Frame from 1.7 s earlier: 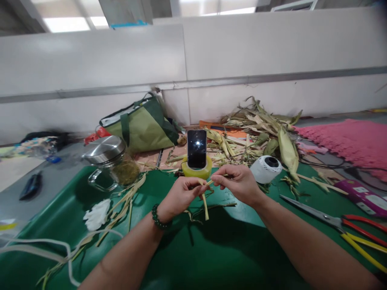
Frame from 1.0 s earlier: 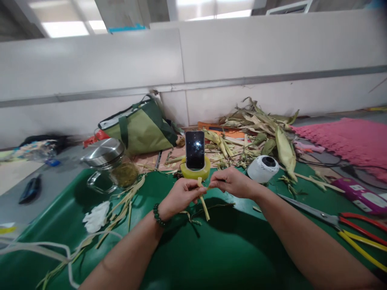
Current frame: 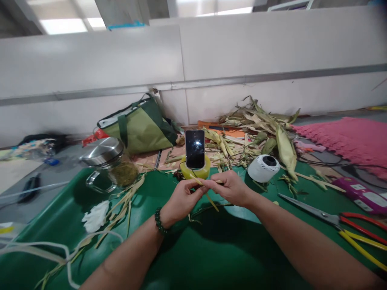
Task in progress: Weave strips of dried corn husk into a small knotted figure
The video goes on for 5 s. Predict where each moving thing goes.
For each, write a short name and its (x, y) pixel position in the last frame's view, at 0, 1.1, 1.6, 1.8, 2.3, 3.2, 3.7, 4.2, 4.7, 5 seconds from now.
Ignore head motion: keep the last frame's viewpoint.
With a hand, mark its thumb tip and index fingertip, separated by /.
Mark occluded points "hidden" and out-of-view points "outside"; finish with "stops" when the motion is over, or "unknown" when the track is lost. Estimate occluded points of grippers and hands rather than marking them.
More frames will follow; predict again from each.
knotted pale corn husk strips: (202, 185) (203, 184) (204, 172) (208, 166) (200, 173) (203, 192) (203, 189) (198, 178) (195, 178) (192, 178)
left hand: (211, 186)/(214, 187) (210, 187)/(211, 184) (205, 181)/(203, 167) (196, 171)/(193, 158) (195, 170)/(202, 169) (211, 190)/(204, 202) (212, 187)/(208, 196) (205, 177)/(203, 184) (202, 177)/(190, 193) (195, 172)/(194, 182)
right hand: (203, 180)/(221, 193) (205, 173)/(219, 188) (213, 163)/(219, 177) (217, 159)/(215, 169) (209, 170)/(205, 179) (207, 175)/(224, 189) (207, 171)/(219, 187) (207, 169)/(213, 185) (196, 191)/(212, 204) (204, 178)/(211, 192)

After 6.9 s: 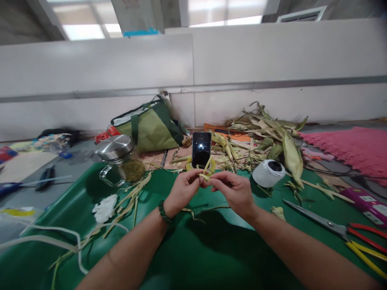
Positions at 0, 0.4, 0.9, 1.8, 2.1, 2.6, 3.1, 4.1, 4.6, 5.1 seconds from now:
left hand: (208, 177)/(210, 173) (208, 178)/(207, 175) (212, 181)/(212, 175) (213, 182)/(213, 173) (213, 182)/(213, 174) (215, 183)/(217, 179) (213, 183)/(213, 176) (213, 179)/(214, 175) (211, 179)/(211, 177) (212, 178)/(212, 177)
right hand: (208, 179)/(206, 180) (208, 181)/(206, 183) (210, 181)/(209, 186) (202, 193)/(197, 196) (204, 187)/(204, 190) (209, 177)/(214, 183) (207, 178)/(213, 183) (204, 182)/(209, 186) (205, 181)/(213, 181) (207, 179)/(212, 184)

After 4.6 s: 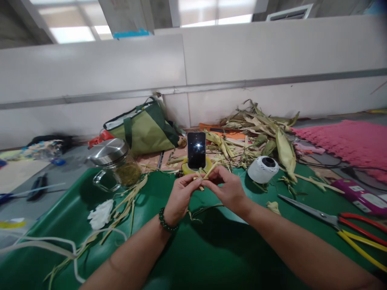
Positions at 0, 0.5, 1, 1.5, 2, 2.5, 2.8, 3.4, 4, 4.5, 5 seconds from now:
knotted pale corn husk strips: (203, 177) (202, 177) (204, 184) (200, 181) (199, 182) (204, 187) (205, 192) (201, 188) (203, 193) (200, 186) (199, 184)
left hand: (206, 178)/(206, 177) (206, 178)/(207, 177) (206, 179)/(206, 179) (206, 179)/(206, 181) (207, 181)/(207, 181) (203, 190)/(210, 189) (202, 196)/(210, 196) (201, 192)/(205, 195) (205, 198)/(207, 201) (203, 193)/(208, 191) (207, 188)/(208, 183)
right hand: (200, 181)/(209, 180) (202, 179)/(207, 184) (208, 184)/(201, 183) (205, 181)/(201, 187) (204, 182)/(203, 188) (208, 191)/(212, 197) (210, 194)/(213, 200) (205, 188)/(207, 195) (208, 195)/(209, 199) (204, 186)/(207, 192) (200, 182)/(205, 185)

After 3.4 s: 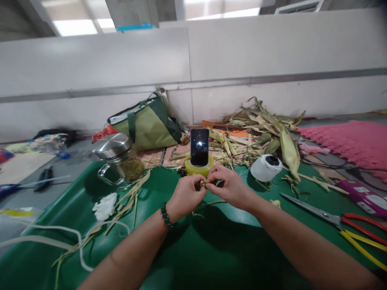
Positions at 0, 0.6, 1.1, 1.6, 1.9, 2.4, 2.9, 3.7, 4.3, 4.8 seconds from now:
knotted pale corn husk strips: (203, 184) (206, 189) (203, 182) (202, 180) (202, 178) (206, 175) (204, 174) (207, 175) stops
left hand: (203, 188)/(207, 191) (207, 194)/(209, 197) (205, 189)/(210, 187) (210, 184)/(210, 179) (210, 182)/(209, 177) (210, 175)/(208, 171) (213, 177)/(210, 168) (207, 174)/(202, 176) (213, 176)/(204, 180) (213, 178)/(202, 180)
right hand: (208, 184)/(210, 191) (210, 191)/(212, 195) (206, 182)/(210, 188) (203, 178)/(207, 181) (207, 177)/(205, 178) (215, 161)/(212, 165) (208, 174)/(211, 178) (209, 171)/(212, 174) (209, 168)/(212, 173) (211, 170)/(213, 174)

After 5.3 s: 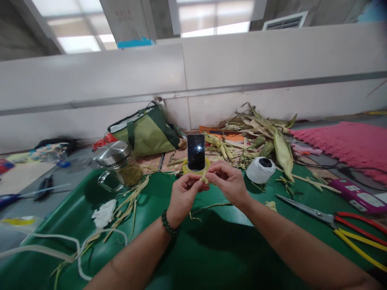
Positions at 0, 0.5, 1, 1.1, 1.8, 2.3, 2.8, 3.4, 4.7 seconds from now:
left hand: (207, 180)/(204, 180) (206, 179)/(201, 179) (209, 181)/(201, 182) (209, 182)/(203, 183) (205, 177)/(203, 176) (206, 178)/(200, 182) (207, 178)/(200, 184) (207, 183)/(204, 190) (212, 185)/(209, 184)
right hand: (205, 173)/(207, 176) (208, 175)/(210, 178) (203, 177)/(209, 179) (203, 177)/(208, 178) (204, 175)/(209, 178) (202, 175)/(208, 178) (210, 166)/(214, 172) (205, 167)/(210, 174) (206, 176)/(210, 184)

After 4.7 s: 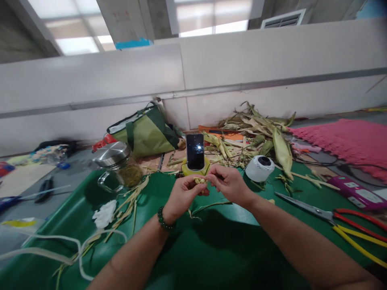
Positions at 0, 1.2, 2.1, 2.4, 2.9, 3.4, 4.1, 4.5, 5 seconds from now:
knotted pale corn husk strips: (201, 180) (201, 182) (202, 174) (200, 175) (197, 175) (203, 184) (204, 184) (204, 186) (195, 175)
left hand: (211, 184)/(208, 183) (201, 181)/(201, 181) (194, 171)/(190, 158) (201, 177)/(195, 159) (202, 174)/(203, 176) (213, 184)/(210, 192) (209, 181)/(209, 191) (207, 180)/(208, 186) (200, 174)/(202, 169)
right hand: (205, 175)/(209, 183) (208, 186)/(218, 194) (201, 180)/(208, 189) (198, 181)/(204, 192) (200, 183)/(219, 193) (204, 178)/(218, 189) (206, 175)/(214, 189) (207, 171)/(215, 185) (202, 175)/(202, 184)

